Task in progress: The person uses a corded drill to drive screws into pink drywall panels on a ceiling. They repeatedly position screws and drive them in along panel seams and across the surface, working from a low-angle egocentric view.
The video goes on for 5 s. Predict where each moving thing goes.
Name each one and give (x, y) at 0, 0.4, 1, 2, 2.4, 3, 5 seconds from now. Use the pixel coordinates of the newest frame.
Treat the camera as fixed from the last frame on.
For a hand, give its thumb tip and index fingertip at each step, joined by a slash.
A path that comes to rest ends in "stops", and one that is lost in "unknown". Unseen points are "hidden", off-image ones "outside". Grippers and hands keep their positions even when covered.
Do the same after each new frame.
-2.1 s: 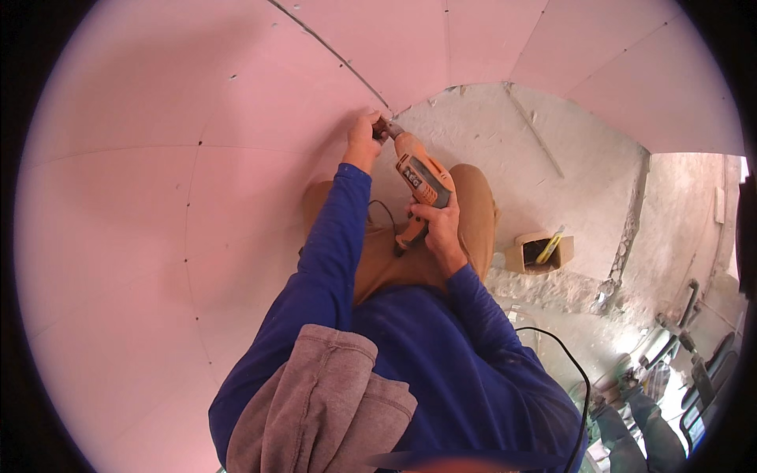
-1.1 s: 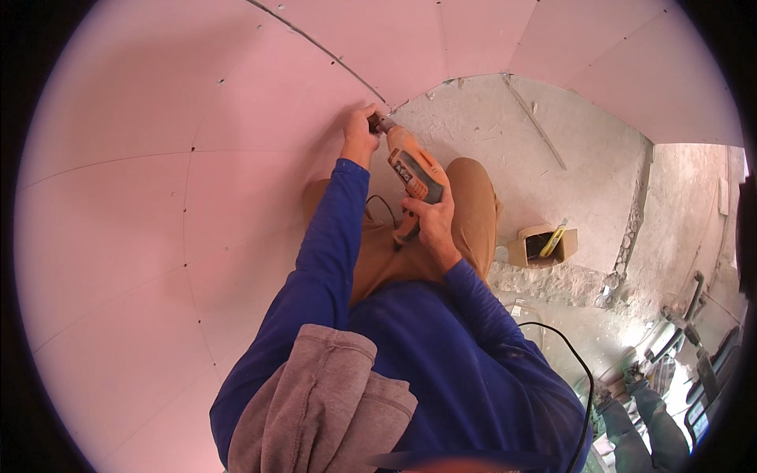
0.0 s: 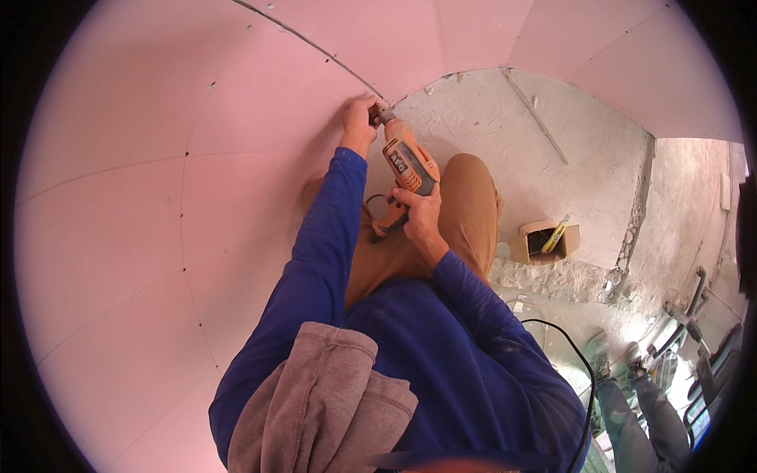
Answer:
handful of black screws: (373, 117) (373, 117) (373, 117) (367, 155) (359, 162) (376, 162) (376, 162)
left hand: (372, 95)/(372, 96) (370, 95)/(373, 96) (371, 94)/(376, 96) (366, 136)/(375, 135) (358, 148)/(362, 140) (374, 134)/(384, 144) (377, 134)/(388, 139)

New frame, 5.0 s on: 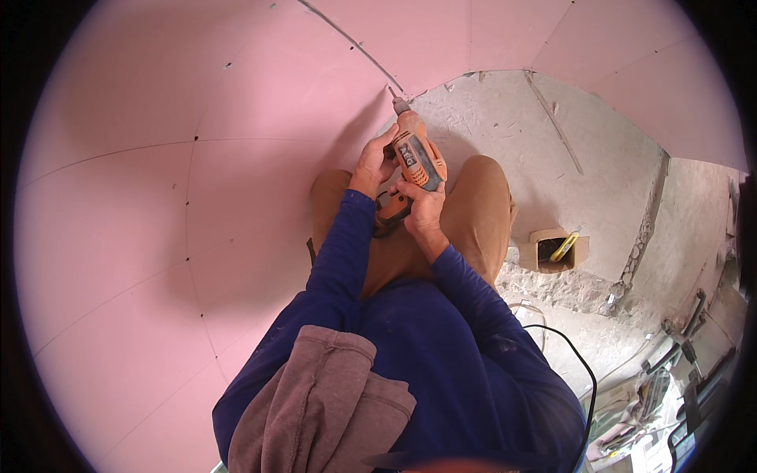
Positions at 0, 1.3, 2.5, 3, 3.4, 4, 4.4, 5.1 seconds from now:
orange AEG corded drill: (418, 156) (416, 150) (418, 149) (415, 144) (423, 151) (449, 184) stops
left hand: (391, 124)/(402, 129) (389, 116)/(407, 122) (391, 116)/(408, 119) (389, 114)/(407, 116) (394, 121)/(409, 122) (394, 138)/(395, 134) (391, 132)/(393, 128) (388, 132)/(387, 125)
right hand: (400, 180)/(415, 163) (394, 179)/(414, 154) (400, 176)/(418, 152) (399, 171)/(417, 147) (405, 179)/(426, 154) (439, 216)/(450, 189) (442, 219)/(451, 192) (442, 222)/(449, 193)

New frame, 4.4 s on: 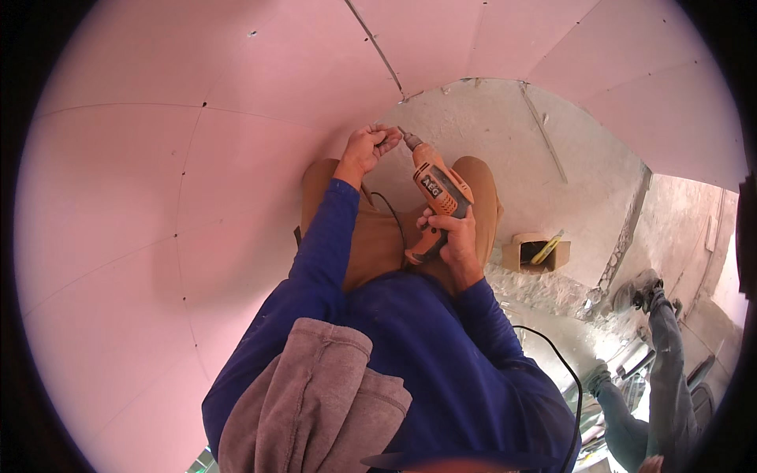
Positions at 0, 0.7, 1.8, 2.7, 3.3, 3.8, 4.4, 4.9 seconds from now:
orange AEG corded drill: (440, 188) (438, 189) (435, 187) (434, 183) (427, 168) (427, 153) stops
small black drywall screw: (381, 130) (378, 131) (390, 132) (392, 126) (394, 110) (407, 104) stops
left hand: (384, 130)/(387, 127) (380, 130)/(380, 124) (379, 116)/(379, 118) (388, 113)/(388, 114) (393, 111)/(395, 112) (371, 130)/(372, 132) (339, 126)/(346, 132) (337, 126)/(345, 132)
right hand: (431, 218)/(442, 193) (432, 222)/(439, 194) (430, 219)/(435, 195) (423, 208)/(433, 187) (421, 178)/(424, 170) (420, 158)/(425, 152) stops

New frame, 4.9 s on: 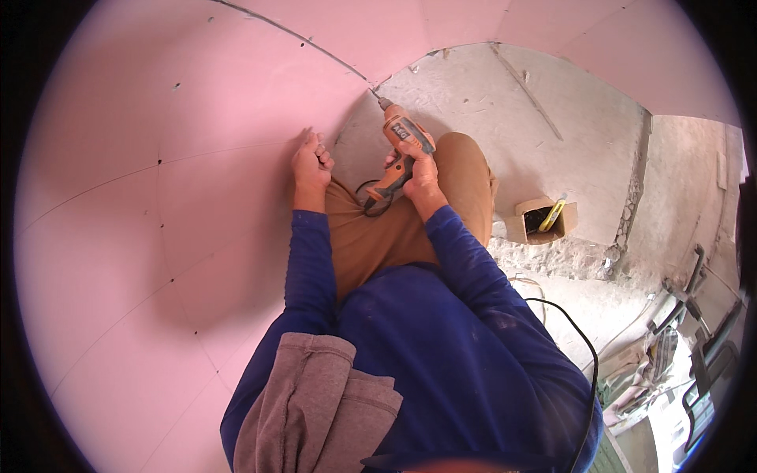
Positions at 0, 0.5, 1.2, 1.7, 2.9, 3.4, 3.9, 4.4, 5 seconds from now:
left hand: (311, 132)/(321, 136) (293, 130)/(305, 135) (304, 125)/(308, 127) (369, 92)/(369, 101) (373, 93)/(372, 94) (372, 92)/(374, 96) (370, 98)/(370, 100) (347, 116)/(347, 118) (346, 117)/(346, 118)

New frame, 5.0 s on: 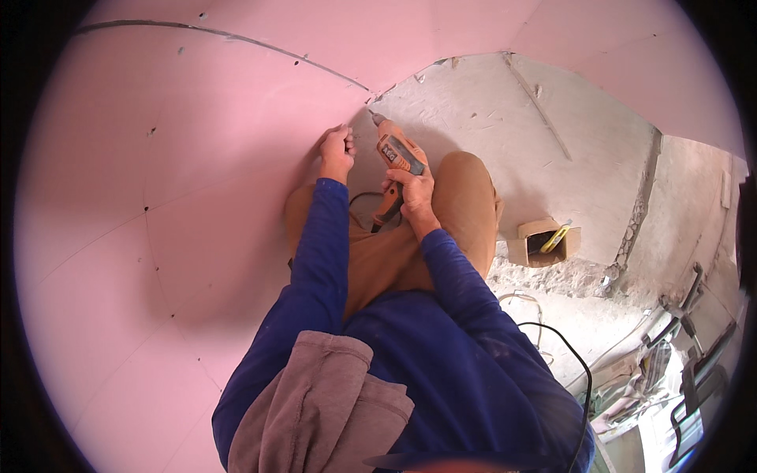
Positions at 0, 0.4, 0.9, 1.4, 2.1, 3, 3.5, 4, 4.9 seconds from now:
left hand: (346, 126)/(346, 128) (370, 101)/(372, 106) (374, 102)/(379, 105) (368, 103)/(377, 104) (374, 103)/(380, 105) (372, 99)/(378, 101) (357, 116)/(360, 118) (353, 119)/(357, 121) (359, 119)/(356, 122)
right hand: (390, 170)/(401, 154) (402, 175)/(414, 160) (402, 174)/(414, 162) (401, 182)/(412, 160) (399, 180)/(412, 160) (403, 172)/(409, 157) (404, 168)/(408, 158) (404, 165)/(406, 157) (402, 161)/(405, 151)

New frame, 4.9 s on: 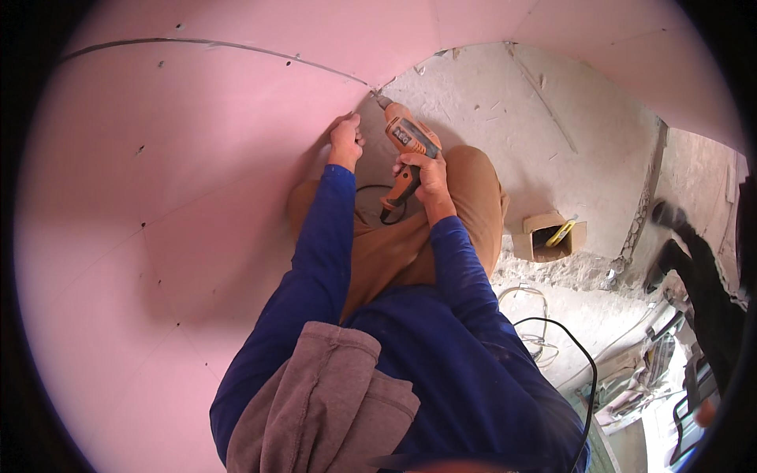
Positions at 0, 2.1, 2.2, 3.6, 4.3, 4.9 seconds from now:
orange AEG corded drill: (410, 136) (413, 142) (413, 142) (422, 135) (444, 151) (441, 149)
left hand: (359, 112)/(356, 115) (406, 107)/(406, 109) (406, 108)/(406, 110) (370, 92)/(371, 96) stops
right hand: (403, 155)/(407, 144) (407, 159)/(430, 157) (407, 160)/(430, 157) (417, 151)/(426, 141) (444, 176)/(445, 158) (444, 175)/(445, 158)

